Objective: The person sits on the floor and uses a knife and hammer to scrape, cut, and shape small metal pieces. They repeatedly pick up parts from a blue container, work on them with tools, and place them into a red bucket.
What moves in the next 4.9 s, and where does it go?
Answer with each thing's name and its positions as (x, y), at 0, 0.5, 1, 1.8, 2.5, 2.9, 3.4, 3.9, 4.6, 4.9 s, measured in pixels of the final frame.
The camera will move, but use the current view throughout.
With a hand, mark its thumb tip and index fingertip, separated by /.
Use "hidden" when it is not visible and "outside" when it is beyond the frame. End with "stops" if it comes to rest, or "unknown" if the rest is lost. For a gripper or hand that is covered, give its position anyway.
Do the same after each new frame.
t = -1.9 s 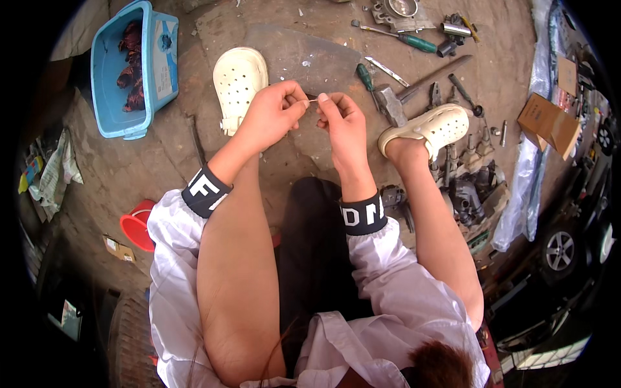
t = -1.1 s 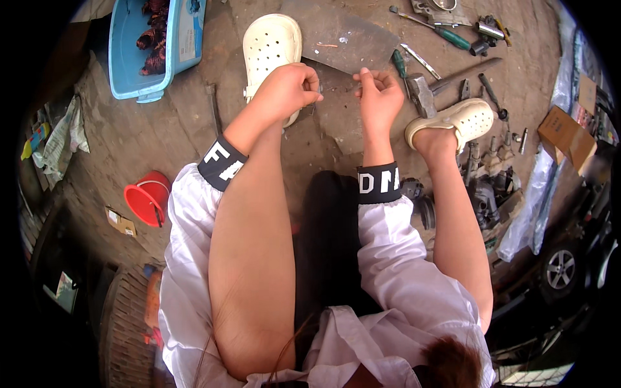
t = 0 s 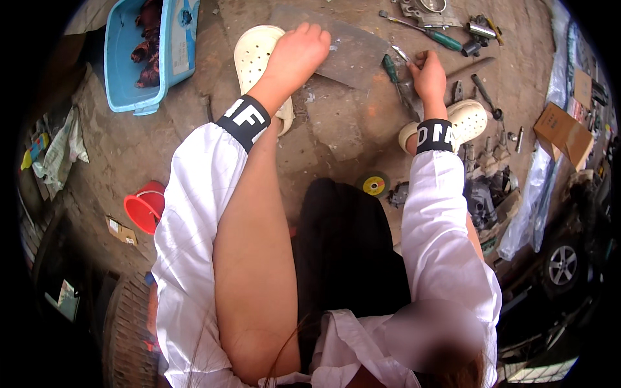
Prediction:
small metal knife: (406, 58) (450, 38) (336, 39) (330, 73) (317, 80) (315, 78) (316, 79) (314, 78) (311, 78) (307, 79)
left hand: (312, 50)/(315, 44) (305, 76)/(312, 51) (305, 110)/(308, 98) (307, 114)/(307, 109) (299, 109)/(295, 108) (297, 107)/(296, 106) (294, 111)/(306, 97) (298, 105)/(303, 103) (291, 107)/(297, 104) (292, 104)/(295, 103)
right hand: (411, 60)/(419, 60) (439, 37)/(445, 40) (320, 46)/(332, 50) (324, 81)/(319, 75) (313, 89)/(315, 94) (307, 90)/(311, 95) (307, 90)/(310, 96) (306, 85)/(310, 93) (300, 87)/(304, 94) (300, 86)/(303, 95)

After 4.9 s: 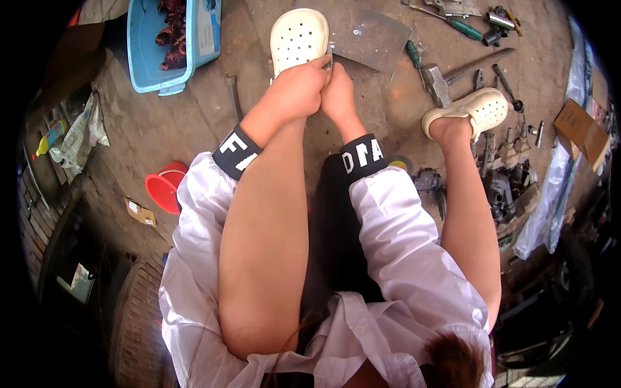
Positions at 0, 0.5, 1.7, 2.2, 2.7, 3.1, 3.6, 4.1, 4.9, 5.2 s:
small metal knife: (332, 62) (337, 60) (337, 60) (336, 59) (335, 59) (344, 60) (342, 53) (344, 59) (360, 33) (363, 36)
right hand: (325, 69)/(328, 77) (330, 69)/(333, 76) (327, 73)/(334, 76) (324, 69)/(333, 72) (328, 71)/(337, 71) (341, 66)/(341, 75) (341, 56)/(338, 69) (344, 65)/(344, 78) (338, 41)/(352, 46) (343, 41)/(352, 45)

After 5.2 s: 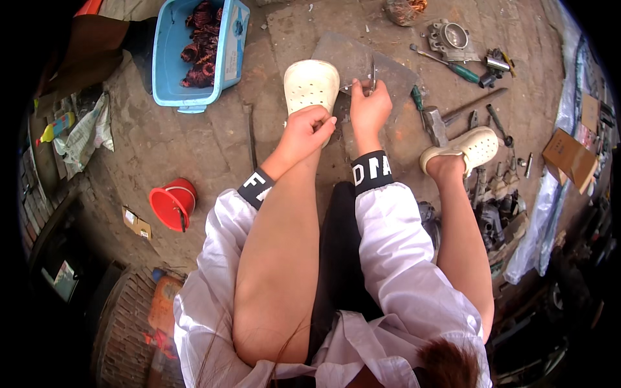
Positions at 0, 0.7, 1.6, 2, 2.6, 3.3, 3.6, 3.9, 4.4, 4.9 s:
small metal knife: (374, 79) (358, 81) (351, 104) (361, 111) (556, 347) outside (518, 373) (513, 362) (514, 372) outside
left hand: (333, 122)/(325, 126) (331, 120)/(328, 126) (342, 120)/(335, 122) (345, 112)/(344, 108) (223, 185)/(212, 175) (250, 229)/(248, 222) (256, 227)/(254, 221) (256, 229)/(255, 221) (256, 225)/(255, 216) (185, 279)/(170, 259)
right hand: (355, 82)/(363, 87) (353, 91)/(359, 92) (347, 109)/(347, 116) (359, 115)/(354, 121) (540, 364)/(526, 315) outside (502, 376)/(495, 355) (489, 367)/(480, 338) (492, 374)/(477, 344) outside

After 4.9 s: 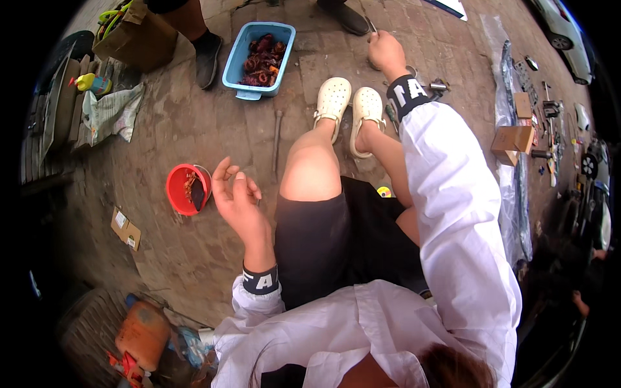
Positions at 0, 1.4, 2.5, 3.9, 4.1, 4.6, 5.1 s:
small metal knife: (375, 31) (344, 120) (343, 118) stops
left hand: (240, 175)/(229, 160) (293, 139)/(299, 121) (283, 136)/(282, 125) (291, 134)/(272, 123) (278, 137)/(272, 125) (272, 132)/(269, 118) (278, 131)/(274, 117)
right hand: (372, 33)/(377, 39) (341, 121)/(337, 130) (342, 120)/(337, 128) (340, 119)/(336, 127) stops

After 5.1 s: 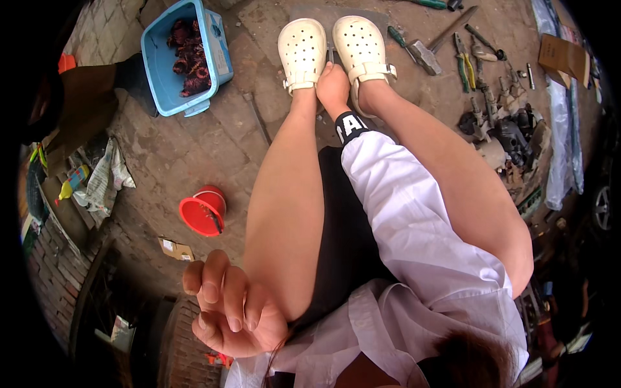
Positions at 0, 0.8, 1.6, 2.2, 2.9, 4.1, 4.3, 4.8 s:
small metal knife: (331, 58) (335, 58) (334, 63) (305, 55) (256, 386) (272, 337) (271, 332) (261, 302)
short thin copper wire piece: hidden hidden hidden hidden (253, 374) (257, 338) (254, 332) (249, 296)
left hand: (203, 326)/(188, 288) (197, 315)/(179, 282) (183, 320)/(170, 304) (181, 286)/(174, 265) (252, 367)/(247, 381) (256, 340)/(269, 339) (254, 335)/(267, 334) (252, 300)/(261, 302)
right hand: (328, 63)/(327, 73) (330, 63)/(330, 72) (331, 66)/(341, 64) (279, 67)/(278, 79) (256, 379)/(259, 367) (281, 341)/(277, 335) (283, 337)/(279, 330) (269, 305)/(271, 296)

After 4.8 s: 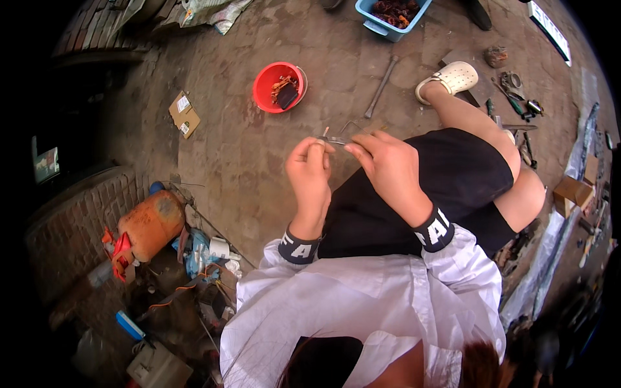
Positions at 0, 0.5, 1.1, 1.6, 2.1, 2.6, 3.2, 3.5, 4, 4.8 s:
small metal knife: (342, 143) (327, 147) (361, 125) (375, 128) (389, 127) (387, 143) (373, 150) (365, 139) (378, 131) (369, 139)
short thin copper wire piece: (325, 134) (310, 145) (345, 143) (356, 145) (370, 151) (364, 140) (357, 133) (349, 123) (348, 120) (355, 122)
left hand: (319, 142)/(329, 150) (306, 153)/(316, 158) (338, 149)/(340, 141) (350, 152)/(354, 143) (361, 162)/(372, 160) (358, 149)/(367, 149) (353, 146)/(358, 143) (346, 139)/(351, 131) (345, 134)/(356, 127) (351, 134)/(360, 128)
right hand: (351, 148)/(360, 144) (339, 146)/(356, 151) (354, 134)/(357, 149) (368, 137)/(371, 141) (378, 135)/(383, 148) (396, 154)/(391, 149) (383, 162)/(381, 138) (373, 151)/(373, 130) (385, 140)/(384, 123) (377, 148)/(378, 135)

